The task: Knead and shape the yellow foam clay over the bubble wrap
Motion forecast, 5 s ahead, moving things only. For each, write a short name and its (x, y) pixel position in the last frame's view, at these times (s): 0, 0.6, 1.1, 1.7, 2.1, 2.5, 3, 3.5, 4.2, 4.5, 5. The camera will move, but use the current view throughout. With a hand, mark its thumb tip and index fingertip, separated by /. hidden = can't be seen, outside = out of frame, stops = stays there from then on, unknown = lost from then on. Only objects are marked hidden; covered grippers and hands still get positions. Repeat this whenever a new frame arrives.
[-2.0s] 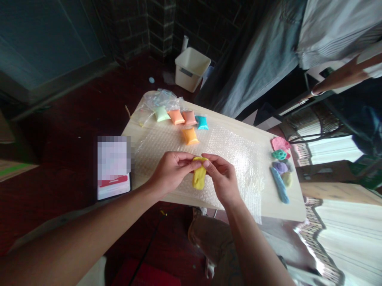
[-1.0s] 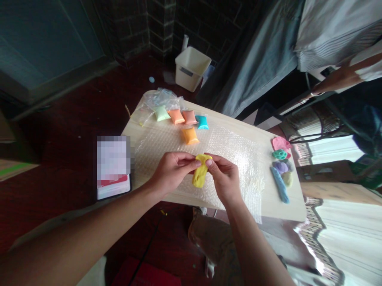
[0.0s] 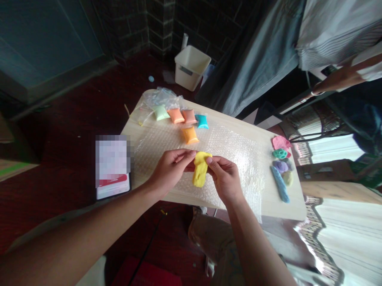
left hand: (203, 154)/(203, 157) (206, 161)/(202, 162) (207, 163)/(203, 163) (205, 161)/(202, 163) (206, 164)/(203, 163) (207, 163)/(203, 161) (207, 162)/(203, 161) (208, 164)/(204, 160) (205, 159)/(201, 160) stops

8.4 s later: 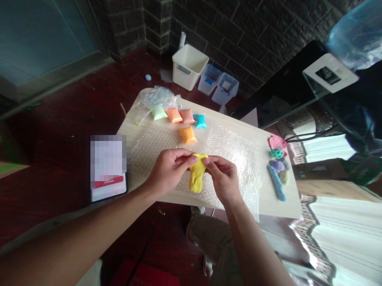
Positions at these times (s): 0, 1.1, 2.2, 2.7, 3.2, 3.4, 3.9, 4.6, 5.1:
yellow foam clay: (198, 172) (200, 164) (201, 163) (200, 167) (199, 163) (197, 164) (198, 164) (198, 161) (197, 160)

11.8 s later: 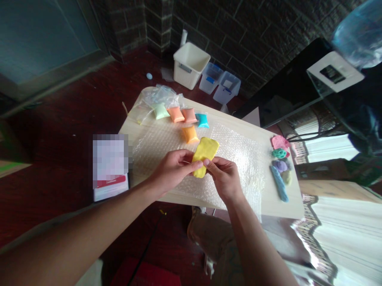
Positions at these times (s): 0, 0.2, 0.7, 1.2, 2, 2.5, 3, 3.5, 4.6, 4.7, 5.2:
yellow foam clay: (204, 156) (202, 157) (207, 155) (213, 166) (204, 153) (206, 154) (204, 152) (206, 150) (204, 154) (202, 155) (203, 152)
left hand: (206, 164)/(202, 162) (206, 165)/(202, 164) (205, 161)/(201, 159) (210, 171)/(204, 167) (206, 165)/(201, 165) (207, 164)/(202, 166) (206, 165)/(201, 165) (209, 168)/(202, 169) (206, 161)/(203, 162) stops
right hand: (204, 161)/(202, 162) (203, 161)/(199, 158) (203, 161)/(202, 164) (203, 170)/(201, 171) (202, 161)/(200, 165) (203, 164)/(200, 169) (202, 164)/(198, 166) (202, 163)/(199, 166) (205, 161)/(203, 166) (204, 162)/(202, 166) (199, 166)/(196, 167)

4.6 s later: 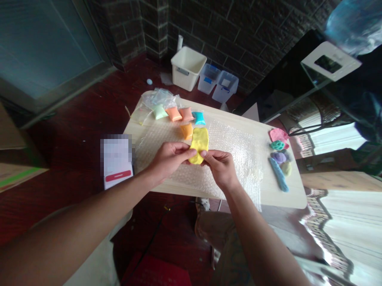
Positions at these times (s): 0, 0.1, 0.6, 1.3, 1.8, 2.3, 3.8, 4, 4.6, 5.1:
yellow foam clay: (199, 146) (198, 148) (198, 145) (196, 143) (199, 143) (200, 145) (195, 152) (191, 150) (189, 152) (186, 147)
left hand: (201, 152)/(199, 154) (200, 152)/(200, 152) (200, 150)/(199, 152) (203, 159)/(201, 153) (204, 157)/(201, 153) (202, 157)/(200, 156) (199, 144)/(201, 153) (198, 143)/(197, 147) (195, 139)/(196, 144) (189, 135)/(194, 138)
right hand: (200, 153)/(199, 158) (200, 154)/(198, 158) (194, 157)/(193, 159) (199, 153)/(196, 152) (198, 158)/(196, 159) (200, 156)/(199, 158) (192, 169)/(192, 167) (189, 172)/(187, 166) (186, 169)/(186, 168) (184, 162)/(185, 168)

